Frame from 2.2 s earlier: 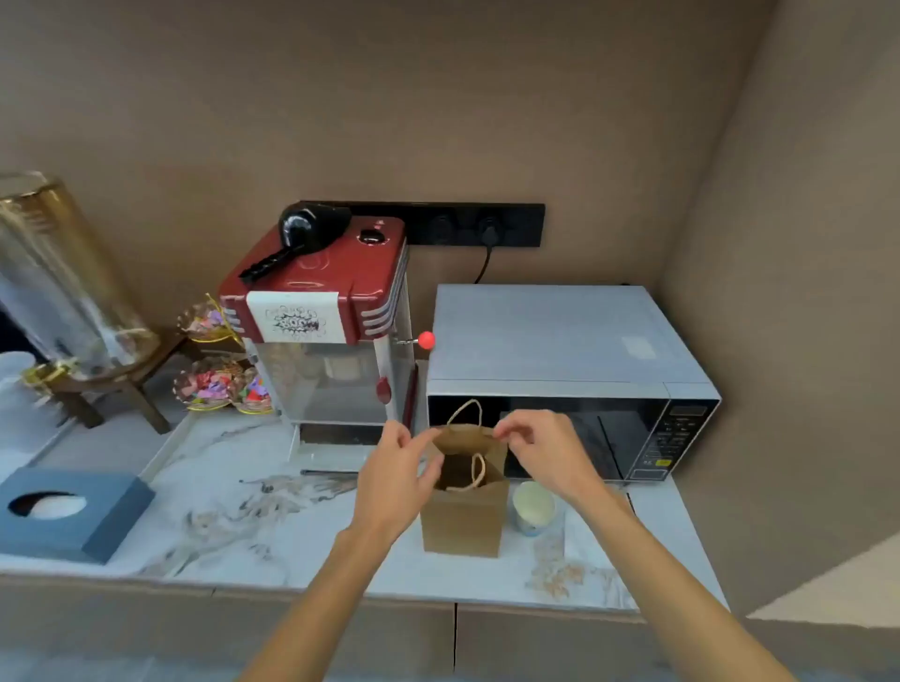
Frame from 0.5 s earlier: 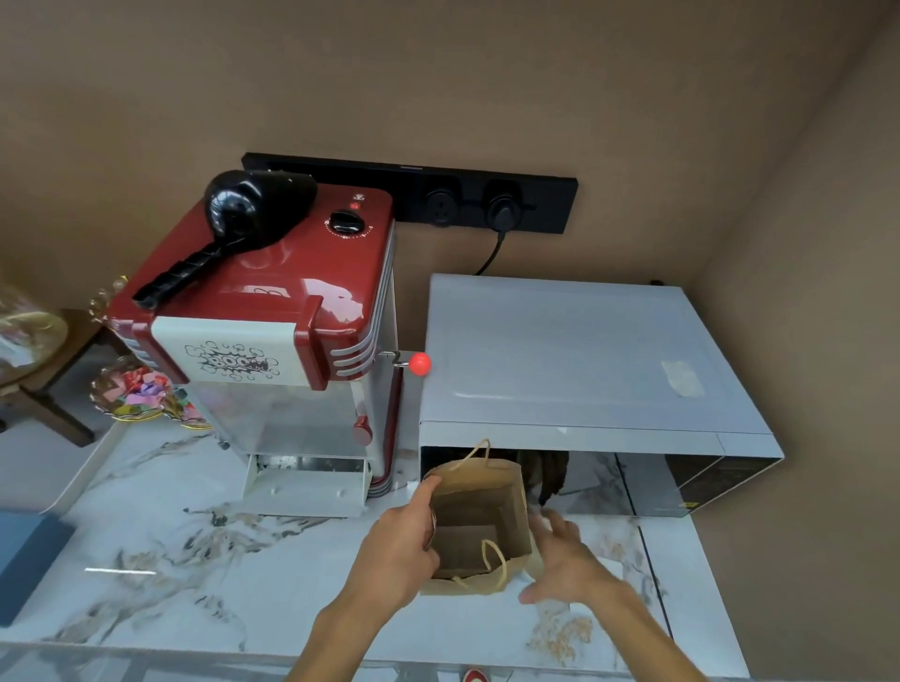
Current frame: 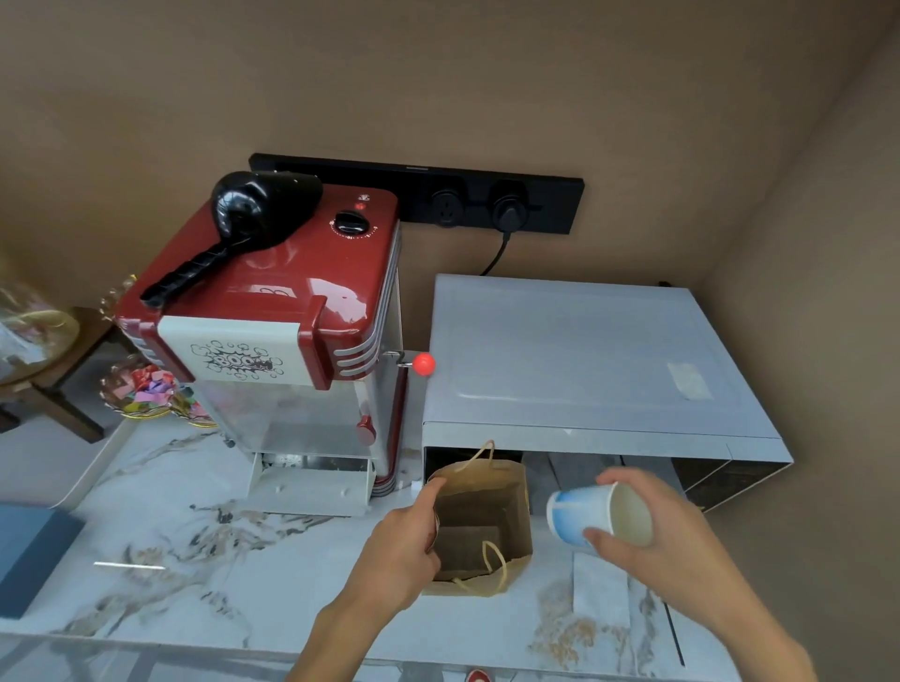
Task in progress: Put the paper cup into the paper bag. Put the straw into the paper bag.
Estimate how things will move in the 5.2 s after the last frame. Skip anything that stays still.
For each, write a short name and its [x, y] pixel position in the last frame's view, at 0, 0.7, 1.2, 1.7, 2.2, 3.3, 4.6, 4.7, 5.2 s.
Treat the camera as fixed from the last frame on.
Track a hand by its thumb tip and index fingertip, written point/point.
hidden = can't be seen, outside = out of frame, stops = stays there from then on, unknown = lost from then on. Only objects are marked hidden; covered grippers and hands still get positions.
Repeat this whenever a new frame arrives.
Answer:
brown paper bag: [480, 529] [477, 536] [486, 546] [487, 536] [499, 541] [495, 530] [485, 534] stops
blue and white paper cup: [599, 516] [462, 531] [472, 549] stops
thin black straw: [668, 613] [668, 613] [668, 613] [668, 613] hidden [665, 598] [481, 490] hidden hidden
left hand: [435, 549]/[446, 468] [428, 550]/[448, 471] [455, 548]/[463, 478] [440, 553]/[460, 477] [444, 559]/[463, 476] [448, 556]/[459, 471] stops
right hand: [587, 540]/[595, 487] [457, 568]/[444, 525] [470, 549]/[438, 542] [485, 538]/[472, 526] [479, 540]/[478, 528] [648, 567]/[651, 567] [485, 506]/[497, 530] [500, 520]/[507, 539] [456, 555]/[466, 549]

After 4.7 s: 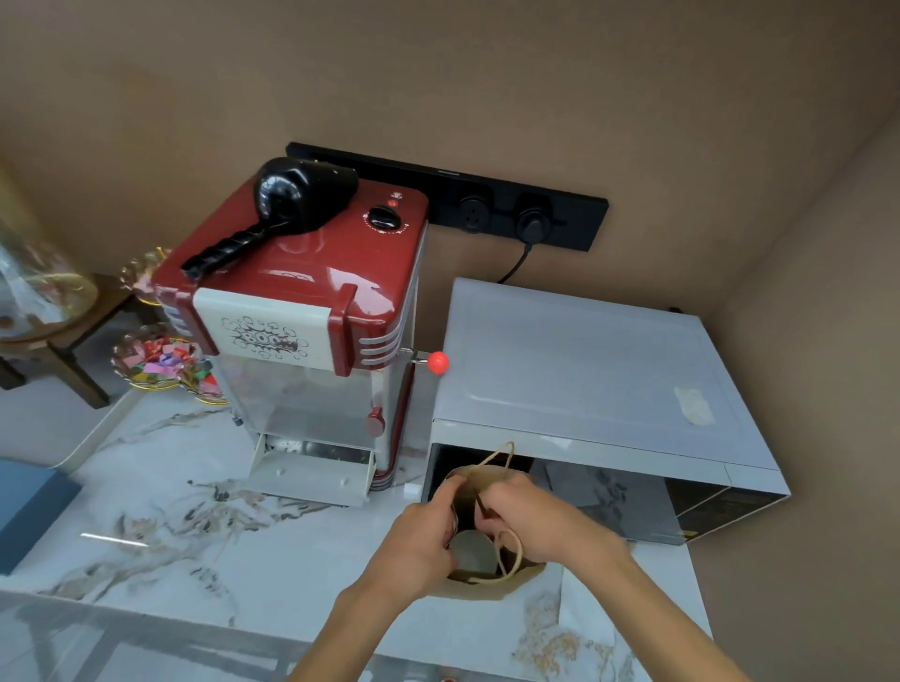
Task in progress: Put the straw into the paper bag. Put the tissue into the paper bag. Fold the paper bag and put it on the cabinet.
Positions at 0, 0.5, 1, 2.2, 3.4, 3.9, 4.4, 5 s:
brown paper bag: [482, 537] [486, 541] [490, 541] [495, 539] [507, 533] [497, 537] [493, 547] [497, 577]
white tissue: [581, 606] hidden hidden [586, 598] hidden [509, 549] hidden hidden
left hand: [443, 550]/[468, 470] [444, 548]/[463, 468] [447, 549]/[466, 468] [459, 556]/[466, 472] [463, 559]/[476, 473] [477, 539]/[472, 482] [465, 557]/[484, 536] [443, 542]/[474, 551]
right hand: [502, 522]/[508, 541] [453, 553]/[461, 550] [463, 569]/[461, 549] [588, 595]/[596, 605] [493, 524]/[491, 519] [604, 512]/[573, 502] [512, 559]/[503, 529] [555, 571]/[525, 564]

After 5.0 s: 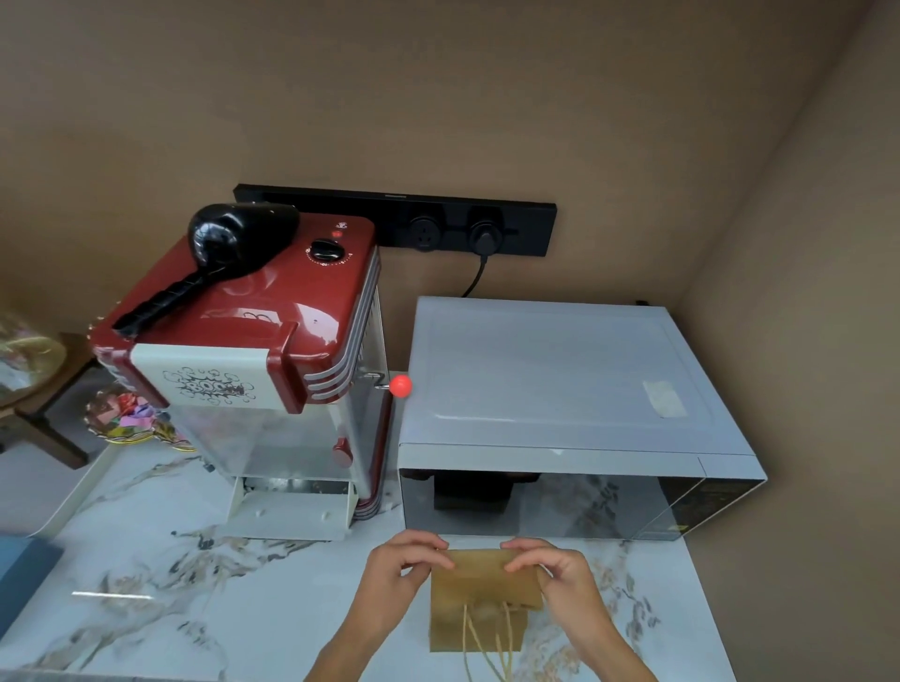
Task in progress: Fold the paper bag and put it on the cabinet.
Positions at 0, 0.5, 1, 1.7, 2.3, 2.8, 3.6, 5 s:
brown paper bag: [481, 598] [477, 611] [482, 595] [478, 591] [619, 494] outside outside outside
left hand: [424, 567]/[454, 574] [467, 575]/[477, 557] [465, 562]/[467, 573] [445, 580]/[431, 600] [585, 427]/[520, 439] outside outside outside
right hand: [542, 584]/[508, 581] [465, 587]/[472, 562] [504, 569]/[510, 575] [518, 589]/[544, 605] [707, 470]/[715, 500] outside outside outside

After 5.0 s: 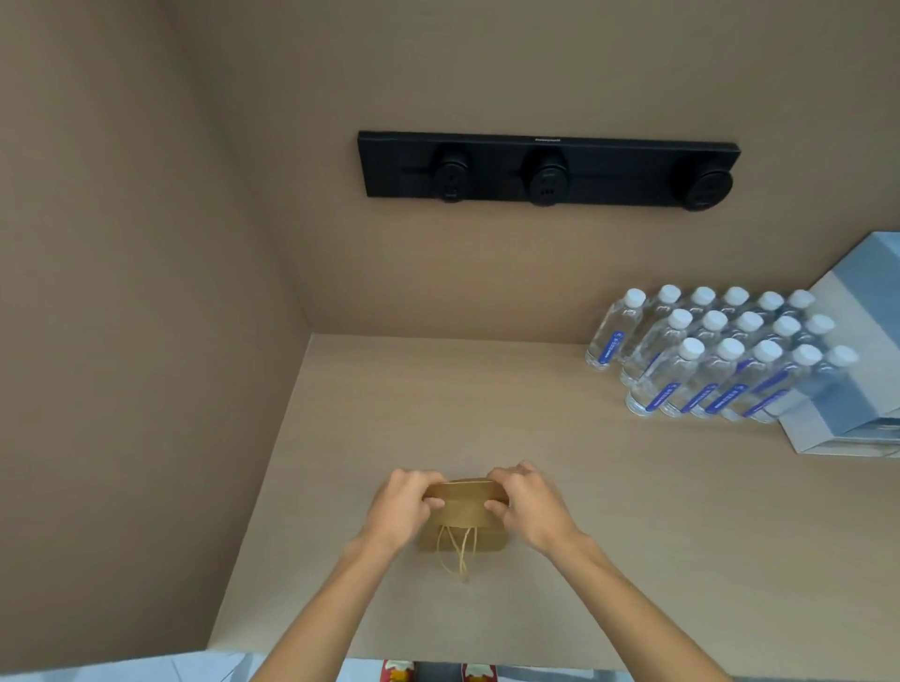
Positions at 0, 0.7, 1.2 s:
left hand: [443, 499]/[446, 492] [440, 484]/[450, 495] [419, 487]/[453, 487]
right hand: [486, 497]/[487, 482] [482, 532]/[505, 525] [516, 490]/[503, 483]

